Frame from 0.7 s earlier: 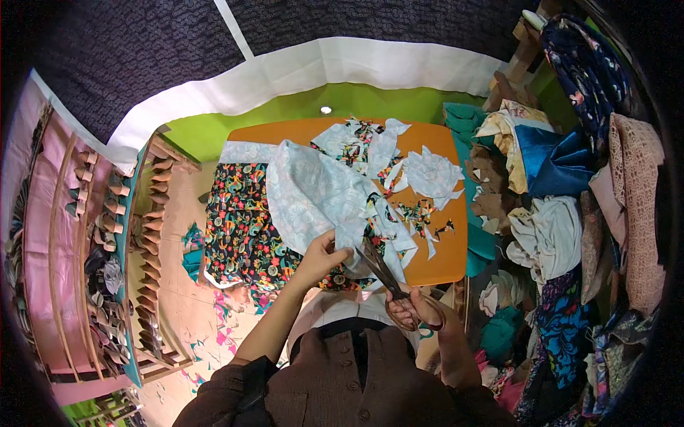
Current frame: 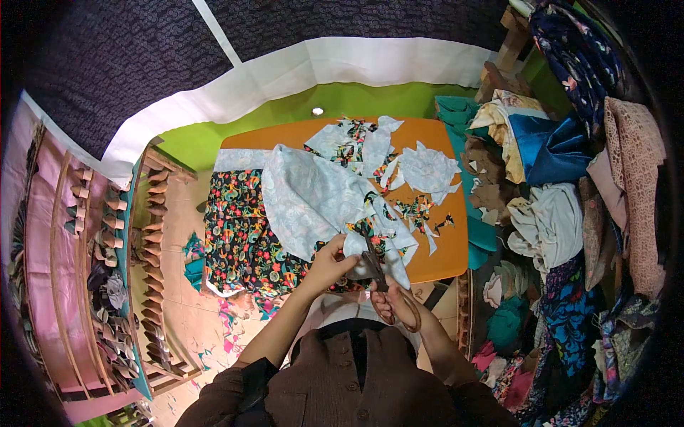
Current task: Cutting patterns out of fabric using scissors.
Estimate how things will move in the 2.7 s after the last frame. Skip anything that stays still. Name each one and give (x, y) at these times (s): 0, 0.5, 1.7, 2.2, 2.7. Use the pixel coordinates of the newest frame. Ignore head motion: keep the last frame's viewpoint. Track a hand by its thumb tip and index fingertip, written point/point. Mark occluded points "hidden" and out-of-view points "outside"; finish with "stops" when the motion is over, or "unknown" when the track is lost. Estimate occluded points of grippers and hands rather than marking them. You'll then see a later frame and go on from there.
large metal scissors: (381, 280) (377, 270) (376, 257) stops
left hand: (358, 256)/(360, 242) (365, 260)/(368, 253) (364, 237)/(358, 245) stops
right hand: (394, 284)/(372, 288) (392, 277)/(368, 280) (387, 264)/(369, 271) stops

